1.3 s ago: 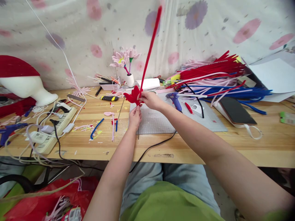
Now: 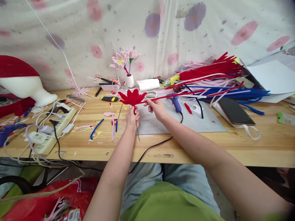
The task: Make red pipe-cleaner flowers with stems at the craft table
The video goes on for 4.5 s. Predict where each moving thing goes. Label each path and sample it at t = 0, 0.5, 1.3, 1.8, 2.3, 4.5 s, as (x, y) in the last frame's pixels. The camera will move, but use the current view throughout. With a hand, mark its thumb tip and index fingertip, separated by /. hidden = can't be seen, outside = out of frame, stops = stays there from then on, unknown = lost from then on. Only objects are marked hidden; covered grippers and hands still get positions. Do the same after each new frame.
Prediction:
red pipe-cleaner flower with wire stem: (133, 99) (134, 98) (118, 92) (123, 76) hidden (142, 83)
long red pipe cleaner: (177, 95) (175, 94) (148, 98) (120, 97) (109, 106) (132, 93)
left hand: (134, 106)/(137, 108) (133, 104)/(140, 105) (126, 102)/(124, 107) (129, 83)/(131, 88) unknown
right hand: (146, 98)/(145, 102) (146, 96)/(146, 100) (132, 103)/(134, 103) (136, 100)/(139, 102) (131, 93)/(132, 95) (143, 94)/(140, 96)

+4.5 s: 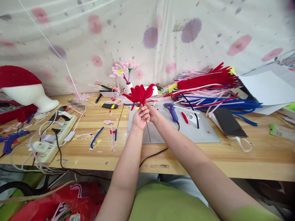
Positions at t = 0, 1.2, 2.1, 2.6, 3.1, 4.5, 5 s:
red pipe-cleaner flower with wire stem: (140, 96) (132, 102) (134, 97) (132, 97) (131, 102) (138, 99) (132, 99)
long red pipe cleaner: (130, 104) (139, 79) (149, 104) (109, 106) (128, 95) (151, 110) (118, 110)
left hand: (142, 105)/(144, 102) (137, 108)/(139, 109) (137, 108)/(136, 105) (134, 105)/(135, 104) (138, 108)/(137, 107) (140, 109)/(138, 103) (136, 106)/(136, 106)
right hand: (141, 105)/(138, 107) (133, 99)/(134, 102) (139, 104)/(143, 108) (141, 102)/(141, 106) (132, 103)/(132, 104) (138, 106)/(137, 107) (141, 105)/(141, 105)

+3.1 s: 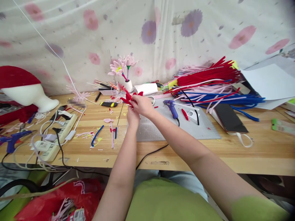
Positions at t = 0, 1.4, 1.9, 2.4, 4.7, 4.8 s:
red pipe-cleaner flower with wire stem: (130, 99) (137, 96) (131, 96) (128, 101) (131, 101) (132, 102)
long red pipe cleaner: (127, 93) (150, 107) (117, 109) hidden hidden hidden
right hand: (131, 101)/(131, 102) (137, 104)/(137, 105) (140, 103)/(140, 103) (130, 101)/(131, 103) (133, 104)/(132, 105) (136, 103)/(135, 103)

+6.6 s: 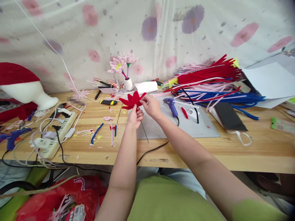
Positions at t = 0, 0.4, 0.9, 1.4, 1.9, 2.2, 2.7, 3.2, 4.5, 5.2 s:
red pipe-cleaner flower with wire stem: (133, 101) (133, 101) (132, 101) (135, 102) (136, 101) (138, 103) (140, 103) (141, 99) (133, 100) (139, 103)
left hand: (136, 103)/(138, 109) (136, 108)/(139, 107) (137, 107)/(137, 107) (140, 108)/(140, 109) (139, 108)/(141, 108) (139, 112)/(137, 106) (140, 111)/(138, 104) (140, 108)/(139, 101) (137, 107)/(140, 107) (142, 111)/(140, 106)
right hand: (142, 100)/(141, 102) (142, 100)/(142, 101) (143, 99)/(144, 100) (141, 94)/(142, 95) (139, 92)/(141, 92) (145, 98)/(148, 98) (149, 100)/(151, 102) (149, 106)/(151, 109) (140, 94)/(142, 98) (146, 106)/(148, 108)

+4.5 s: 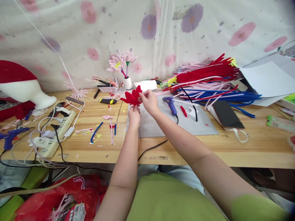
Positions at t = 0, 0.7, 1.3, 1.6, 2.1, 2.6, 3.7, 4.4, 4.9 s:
red pipe-cleaner flower with wire stem: (133, 98) (139, 101) (136, 99) (133, 98) (130, 99) (132, 99) (133, 99) (133, 100) (137, 100)
left hand: (137, 105)/(139, 106) (142, 110)/(140, 105) (138, 107)/(141, 106) (137, 100)/(140, 102) (134, 102)/(136, 105) (135, 103)/(137, 106) (133, 101)/(136, 107) (134, 102)/(137, 108) (136, 104)/(140, 108)
right hand: (140, 93)/(142, 96) (146, 104)/(148, 107) (141, 100)/(143, 102) (139, 101)/(140, 102) (138, 99)/(138, 102) (138, 103)/(139, 103) (133, 105)/(137, 103) (133, 105)/(139, 103) (136, 105)/(140, 101)

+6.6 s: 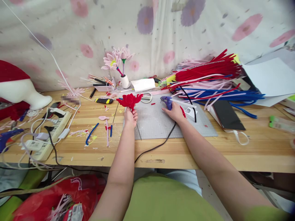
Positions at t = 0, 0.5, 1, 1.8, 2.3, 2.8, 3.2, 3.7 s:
blue hot glue gun: (168, 102) (168, 103) (150, 105) (148, 104) (150, 104) (173, 99) (171, 100) (172, 102)
right hand: (163, 108)/(167, 105) (162, 110)/(162, 108) (144, 110)/(146, 109) (142, 110)/(143, 107) (144, 110)/(146, 107) (166, 102)/(169, 104) (169, 106)/(177, 104) (139, 103)/(141, 105)

